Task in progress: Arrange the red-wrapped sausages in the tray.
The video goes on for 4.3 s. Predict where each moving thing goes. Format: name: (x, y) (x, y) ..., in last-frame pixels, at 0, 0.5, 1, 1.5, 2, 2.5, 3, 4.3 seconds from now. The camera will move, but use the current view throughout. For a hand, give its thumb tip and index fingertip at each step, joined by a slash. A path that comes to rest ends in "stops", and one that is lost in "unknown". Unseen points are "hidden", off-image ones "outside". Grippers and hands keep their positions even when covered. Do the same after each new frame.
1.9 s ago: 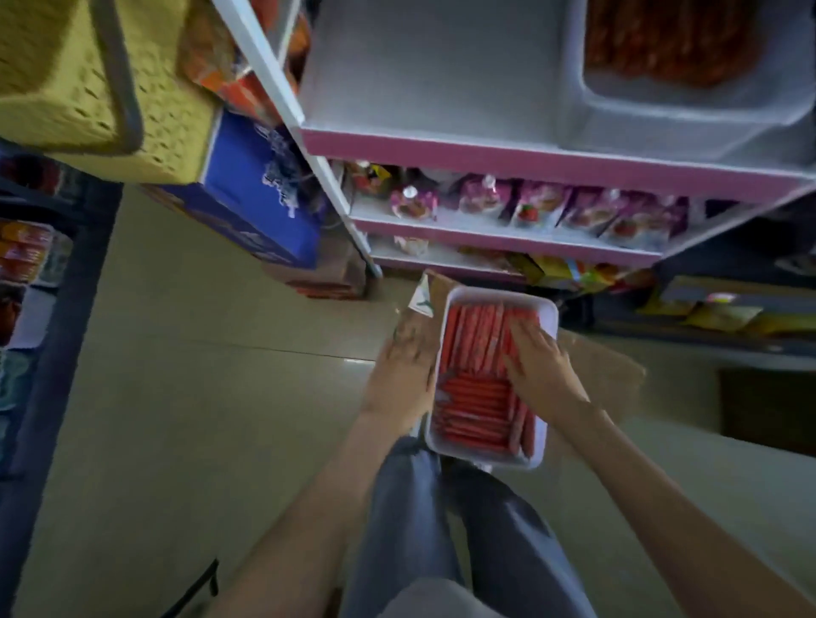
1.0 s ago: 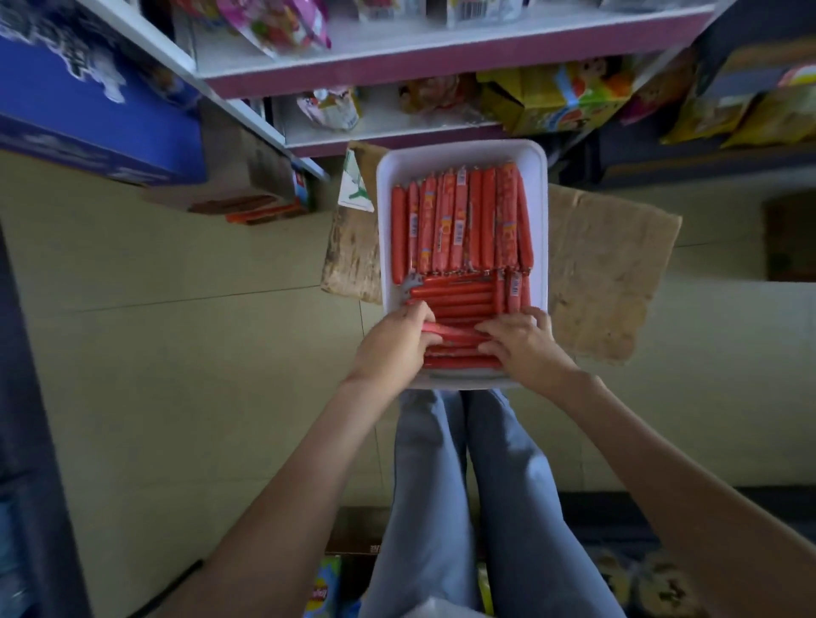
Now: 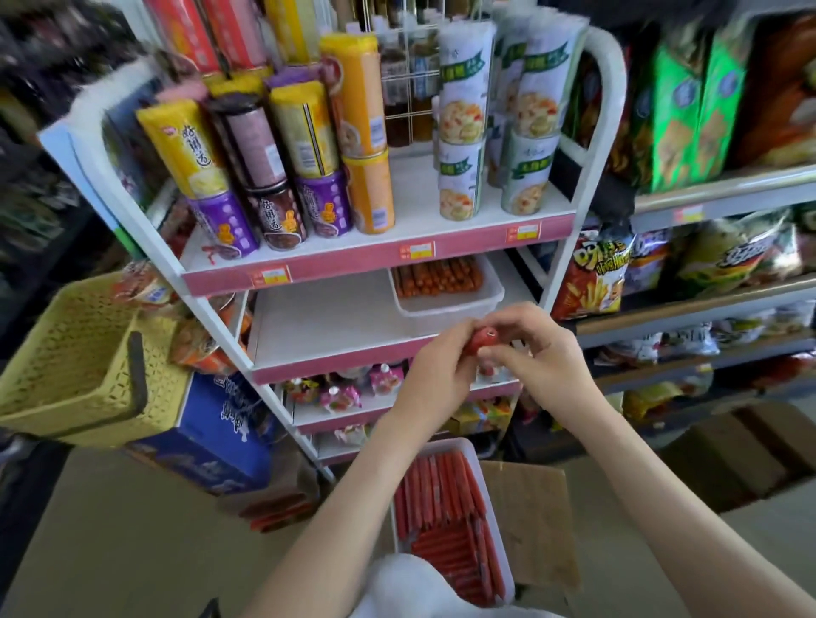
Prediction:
red-wrapped sausage: (482, 340) (465, 368) (453, 369) (421, 383) (403, 497) (406, 500) (398, 505) (398, 505)
left hand: (479, 348)/(491, 329) (452, 345)/(466, 356) (457, 368)/(464, 358) (437, 405)/(433, 387) (405, 479)/(402, 487) (408, 497)/(409, 471) (400, 528)/(404, 506) (417, 574)/(423, 574)
right hand: (480, 351)/(479, 321) (458, 382)/(446, 361) (450, 389)/(436, 369) (429, 422)/(416, 409) (448, 523)/(444, 506) (432, 575)/(426, 541) (435, 555)/(426, 533) (440, 547)/(438, 550)

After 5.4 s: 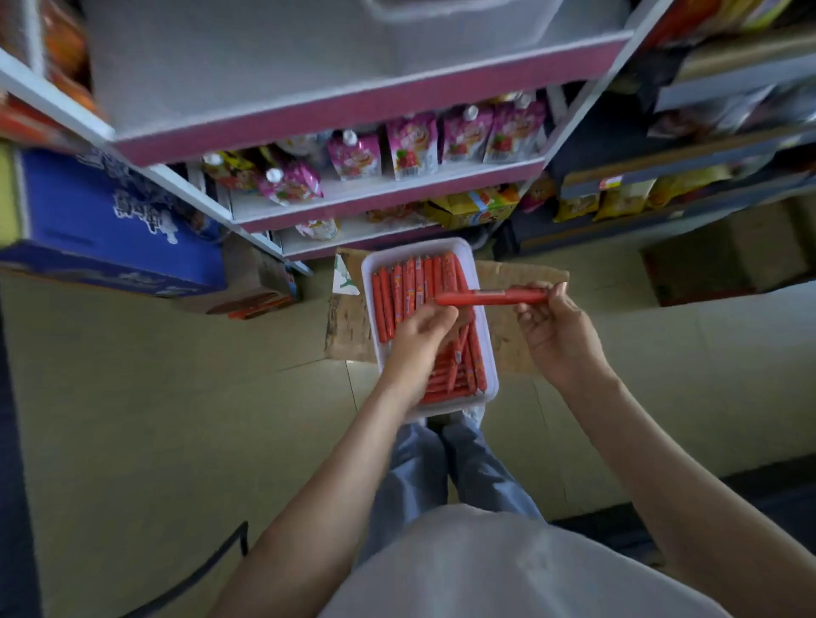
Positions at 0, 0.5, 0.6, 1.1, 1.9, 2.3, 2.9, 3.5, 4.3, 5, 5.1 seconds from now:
red-wrapped sausage: (492, 297) (596, 84) (648, 55) outside (674, 62) (554, 149) (470, 262) (400, 293) (399, 295) hidden hidden
red-wrapped sausage: hidden hidden hidden hidden hidden hidden hidden (423, 353) (436, 352) (439, 282) (453, 261)
left hand: (458, 307)/(464, 308) outside unknown
right hand: (557, 279)/(533, 284) (630, 151)/(616, 151) (662, 108)/(624, 113) (727, 74)/outside outside (547, 199)/(553, 119) (455, 276)/(455, 267) (451, 396)/(445, 367) (474, 378)/(459, 344) (495, 300)/(480, 283) (526, 270)/(515, 258)

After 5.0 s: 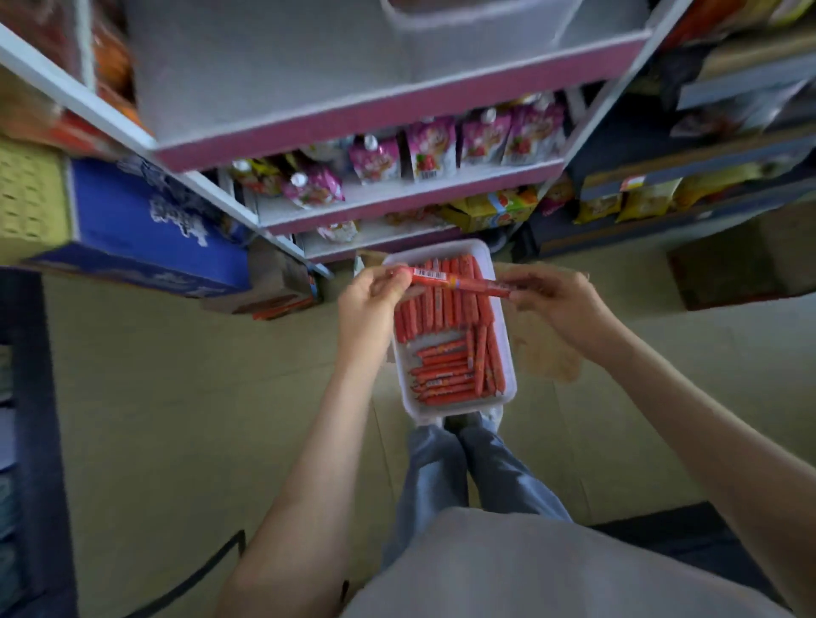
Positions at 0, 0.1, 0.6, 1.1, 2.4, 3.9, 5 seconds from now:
red-wrapped sausage: (456, 282) (470, 260) (547, 77) (680, 49) (670, 25) (426, 296) (426, 296)
red-wrapped sausage: hidden hidden hidden hidden hidden (439, 364) (603, 130)
left hand: (405, 274)/(407, 270) (407, 257)/(410, 259) (617, 37)/(653, 26) (733, 34)/outside (802, 63)/outside (404, 324)/(402, 311) (563, 117)/(562, 113)
right hand: (512, 299)/(497, 282) (542, 268)/(531, 256) (668, 108)/(641, 119) unknown

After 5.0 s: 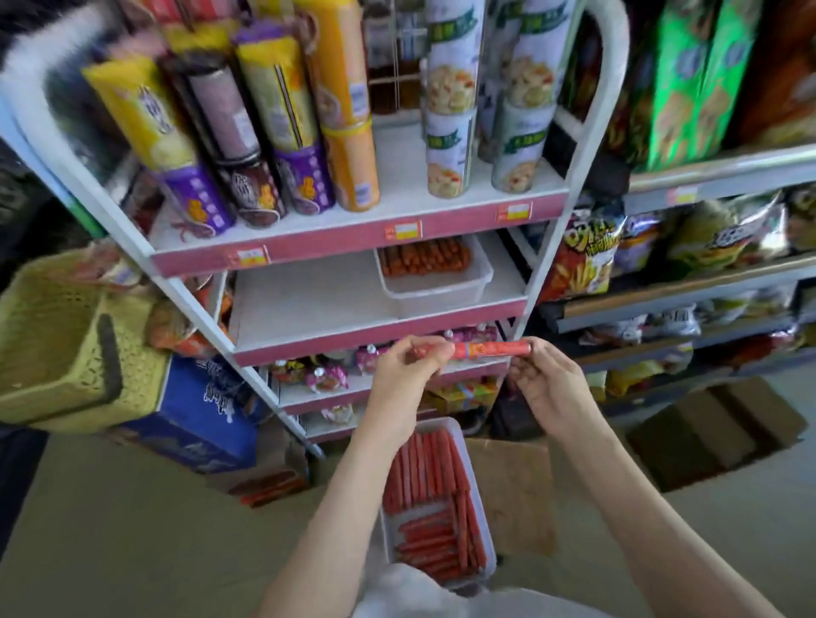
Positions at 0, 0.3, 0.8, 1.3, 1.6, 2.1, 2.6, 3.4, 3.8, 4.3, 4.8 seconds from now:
red-wrapped sausage: (474, 349) (444, 304) (473, 293) (463, 329) (496, 379) (456, 375) (464, 366) (444, 456) (433, 449) hidden hidden
red-wrapped sausage: hidden hidden hidden hidden hidden hidden hidden hidden (429, 516) (424, 519) (429, 394)
left hand: (451, 346)/(450, 345) (445, 301)/(455, 296) (481, 300)/(483, 274) (444, 352)/(476, 294) (493, 386)/(495, 356) (447, 358)/(438, 334) (458, 395)/(454, 354) (400, 489)/(406, 481) (414, 549)/(412, 527) (420, 507)/(412, 504) (404, 379)/(404, 384)
right hand: (535, 340)/(521, 341) (490, 314)/(477, 307) (469, 311)/(460, 295) (460, 330)/(467, 298) (477, 355)/(451, 362) (454, 400)/(447, 374) (464, 353)/(452, 351) (434, 458)/(441, 454) (433, 457)/(434, 442) (424, 500)/(420, 484) (464, 406)/(460, 391)

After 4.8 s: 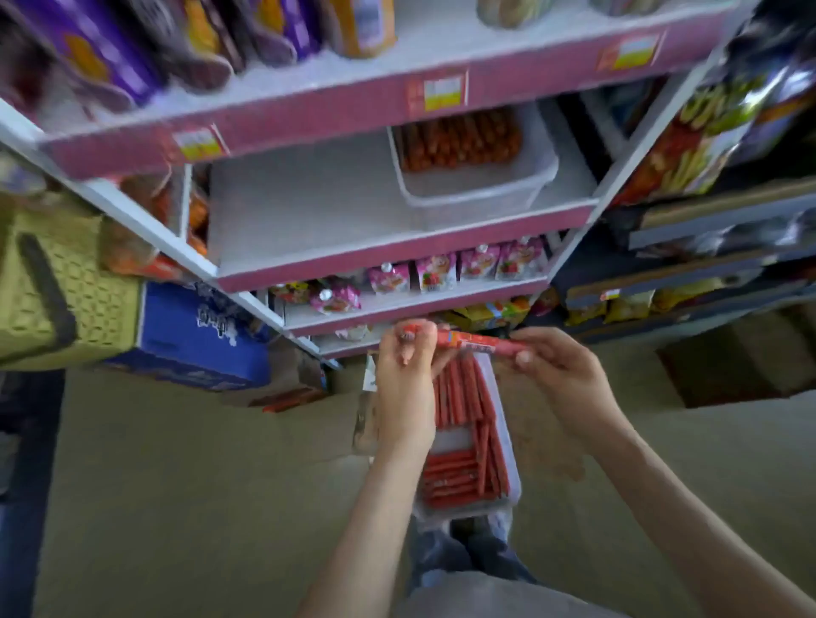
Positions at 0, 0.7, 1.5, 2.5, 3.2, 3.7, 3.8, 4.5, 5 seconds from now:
red-wrapped sausage: (467, 340) (579, 330) (538, 341) (513, 310) (463, 353) (462, 379) (465, 376) (465, 382) hidden
red-wrapped sausage: hidden hidden hidden hidden hidden hidden hidden (455, 466) (464, 390)
left hand: (435, 326)/(435, 332) (571, 323)/(592, 285) (504, 287)/(452, 273) (422, 302)/(432, 301) (430, 331)/(417, 314) (430, 478)/(432, 461) (431, 498)/(432, 479) (443, 459)/(438, 454) (420, 385)/(427, 394)
right hand: (514, 359)/(510, 340) (606, 337)/(604, 330) (525, 376)/(513, 370) (542, 353)/(590, 290) (481, 382)/(478, 372) (462, 394)/(464, 367) (458, 392)/(461, 367) (472, 478)/(475, 468) (488, 401)/(489, 385)

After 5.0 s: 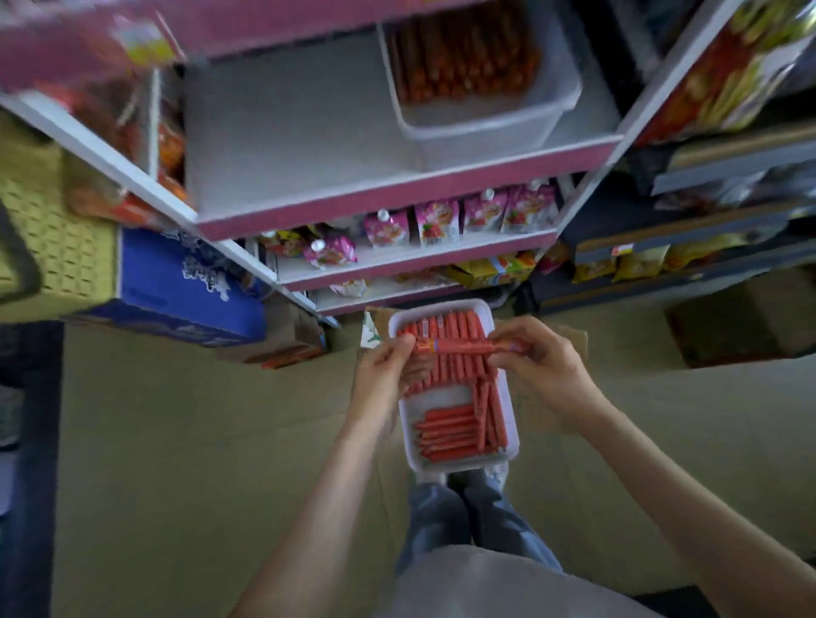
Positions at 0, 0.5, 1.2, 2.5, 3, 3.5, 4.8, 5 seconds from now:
red-wrapped sausage: (464, 347) (655, 215) (542, 307) (540, 317) (407, 335) (427, 351) hidden hidden
red-wrapped sausage: hidden hidden hidden hidden hidden (438, 417) (598, 251) (614, 273)
left hand: (417, 341)/(424, 351) (621, 224)/(662, 170) (508, 244)/(520, 228) (534, 361)/(525, 308) (413, 356)/(405, 353) (415, 398)/(409, 388) (623, 267)/(607, 243) (681, 286)/(669, 271)
right hand: (489, 359)/(491, 341) (686, 188)/(681, 180) (541, 369)/(518, 291) (547, 283)/(526, 284) (482, 401)/(473, 386) (458, 420)/(450, 410) (656, 243)/(653, 255) (622, 282)/(607, 291)

